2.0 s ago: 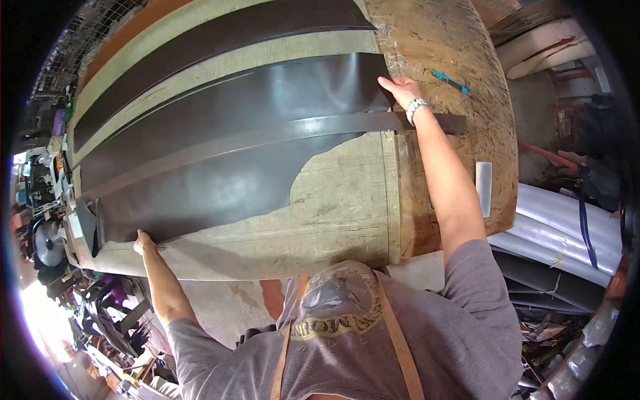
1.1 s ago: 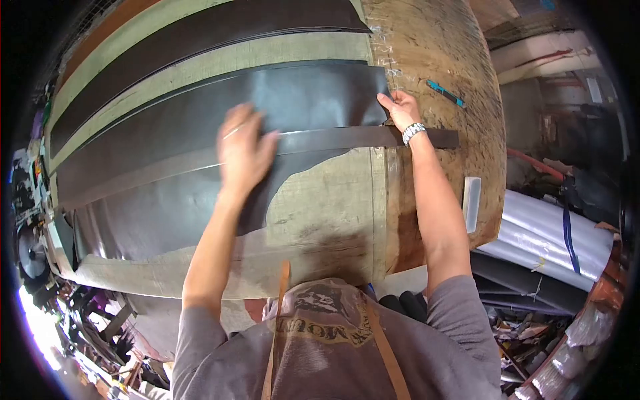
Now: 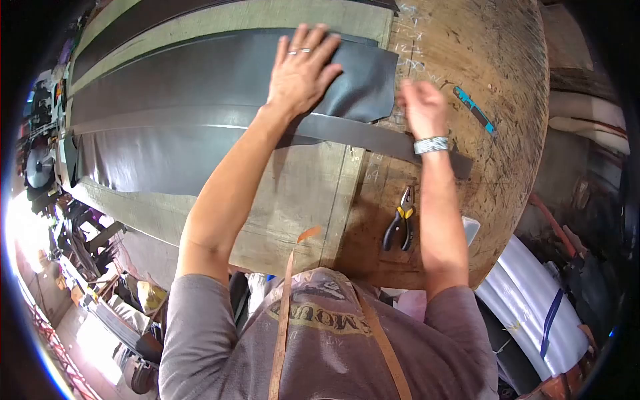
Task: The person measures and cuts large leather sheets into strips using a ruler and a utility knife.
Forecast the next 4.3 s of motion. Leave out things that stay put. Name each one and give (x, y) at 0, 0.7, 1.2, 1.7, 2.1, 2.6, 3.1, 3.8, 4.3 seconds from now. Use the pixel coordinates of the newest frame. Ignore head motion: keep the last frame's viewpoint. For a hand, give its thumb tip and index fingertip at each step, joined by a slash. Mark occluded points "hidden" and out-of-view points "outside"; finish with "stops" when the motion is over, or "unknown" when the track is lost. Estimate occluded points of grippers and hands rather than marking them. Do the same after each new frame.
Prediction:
teal utility knife: (475, 110) (470, 108) (493, 126) (395, 124) (380, 117) (378, 117) (373, 111) (410, 121) (453, 111)
left hand: (333, 67)/(331, 40) (315, 130)/(301, 109) (323, 108)/(306, 68) (323, 103)/(303, 60) (322, 98)/(299, 59) (320, 97)/(297, 60) (329, 134)/(274, 115) (328, 133)/(273, 112) (316, 146)/(281, 113)
right hand: (410, 83)/(411, 92) (475, 118)/(482, 115) (479, 108)/(469, 108) (369, 132)/(360, 115) (355, 128)/(344, 113) (348, 125)/(340, 113) (336, 122)/(330, 115) (391, 128)/(387, 124) (445, 129)/(453, 106)

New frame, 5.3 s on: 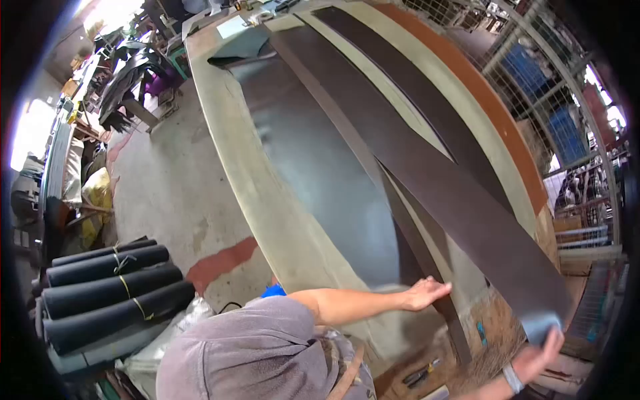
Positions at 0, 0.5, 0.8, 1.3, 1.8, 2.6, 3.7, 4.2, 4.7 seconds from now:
wide dark leather strip: (425, 175) (375, 139) (351, 158) (360, 72) (437, 112) (439, 128) stops
long steel ruler: (360, 150) (360, 150) (360, 150) (360, 150) (360, 150) (360, 150) (369, 174) (410, 184) (433, 81)
left hand: (450, 289)/(448, 289) (334, 74)/(347, 78) (296, 30)/(303, 32) (309, 2)/(299, 3) (330, 23)/(325, 18) (300, 35)/(300, 25) (358, 272)/(379, 248) (368, 269)/(381, 256) (341, 215)/(355, 194)

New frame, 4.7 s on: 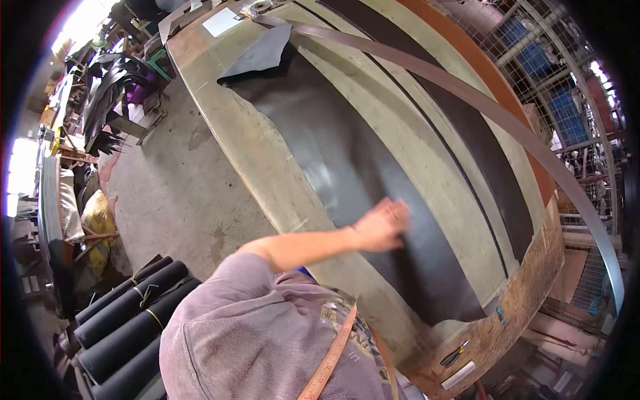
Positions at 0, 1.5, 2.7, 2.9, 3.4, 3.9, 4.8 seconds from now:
dark leather sheet with irregular edge: (345, 160) (350, 159) (390, 205) (390, 205) (390, 205) (390, 205) (360, 152)
long steel ruler: (475, 98) (419, 115) (459, 218) (421, 192) (409, 199) (389, 165) (389, 165)
left hand: (398, 246)/(409, 224) (342, 53)/(329, 46) (438, 293)/(462, 265) (428, 298)/(454, 272) (421, 311)/(436, 291) (327, 219)/(323, 204) (310, 100)/(310, 110)

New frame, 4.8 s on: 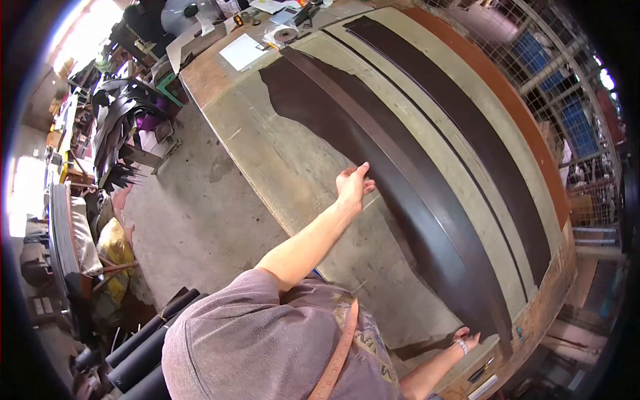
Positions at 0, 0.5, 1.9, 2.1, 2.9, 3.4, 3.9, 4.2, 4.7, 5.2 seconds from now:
dark leather sheet with irregular edge: (405, 205) (394, 187) (443, 268) (447, 274) (432, 256) (412, 294) (416, 303) stops
teal utility knife: (519, 331) (519, 331) (519, 331) (519, 331) (519, 331) (519, 331) (519, 331) (519, 331) (506, 355) (487, 385)
left hand: (364, 162)/(361, 169) (304, 117)/(302, 124) (404, 229)/(393, 238) (402, 228)/(391, 236) (402, 238)/(394, 246) (361, 228)/(349, 233) (451, 373)/(468, 360) (456, 380)/(473, 367) (464, 375)/(480, 361) (457, 351)/(472, 340)
right hand: (481, 333)/(472, 329) (469, 312)/(461, 316) (482, 332)/(474, 333) (482, 333)/(473, 335) (480, 334)/(472, 331) (435, 368)/(423, 370) (486, 374)/(489, 374) (516, 345)/(522, 341) (519, 335)/(523, 336) (493, 376)/(485, 375)

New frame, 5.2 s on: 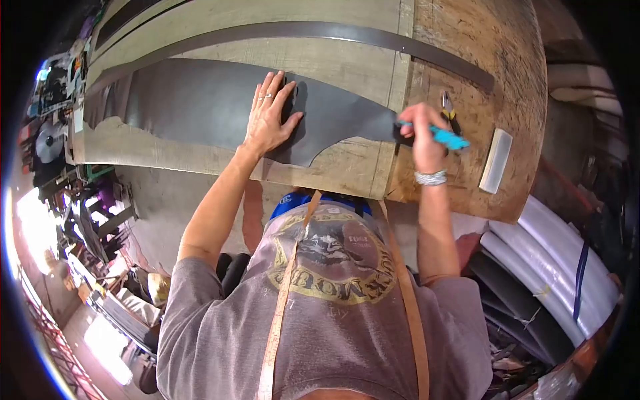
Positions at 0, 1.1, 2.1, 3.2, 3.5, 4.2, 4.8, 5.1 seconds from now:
long steel ruler: (270, 29) (270, 29) (270, 29) (270, 29) (270, 29) (270, 29) (226, 38) (255, 11)
teal utility knife: (437, 134) (374, 132) (478, 104) hidden hidden (470, 114) stops
small pointed leather scrap: hidden (406, 133) (231, 170) (260, 363) (282, 356) hidden hidden hidden
left hand: (299, 113)/(293, 82) (365, 100)/(388, 110) (242, 173)/(254, 174) (265, 354)/(266, 354) (289, 353)/(293, 356) (155, 160)/(143, 149) (178, 132)/(161, 115) (224, 96)/(216, 67)
right hand: (422, 106)/(405, 115) (372, 107)/(376, 113) (469, 106)/(480, 107) (190, 242)/(188, 239) (170, 242)/(168, 238) (217, 130)/(216, 122) (426, 65)/(423, 43) outside

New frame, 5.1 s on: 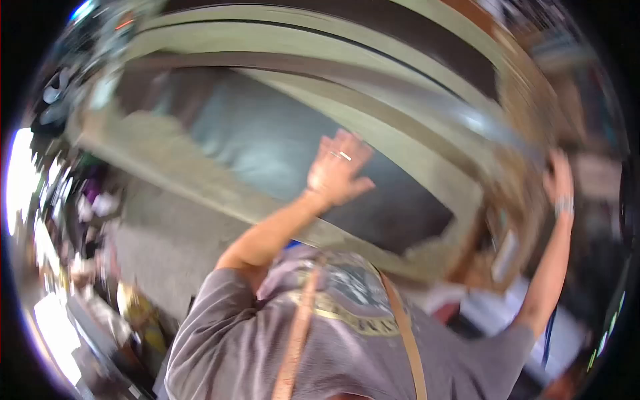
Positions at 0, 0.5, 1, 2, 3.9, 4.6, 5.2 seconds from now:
dark leather sheet with irregular edge: (275, 140) (275, 140) (275, 140) (300, 118) (286, 119) (339, 139) (345, 139)
long steel ruler: (370, 82) (398, 22) (380, 98) (337, 94) (349, 107) stops
left hand: (369, 185)/(369, 149) (404, 122)/(397, 91) (416, 154)/(419, 122) (263, 131)/(241, 137) (149, 102)/(153, 100) (217, 112)/(212, 120) (214, 113)/(213, 119)

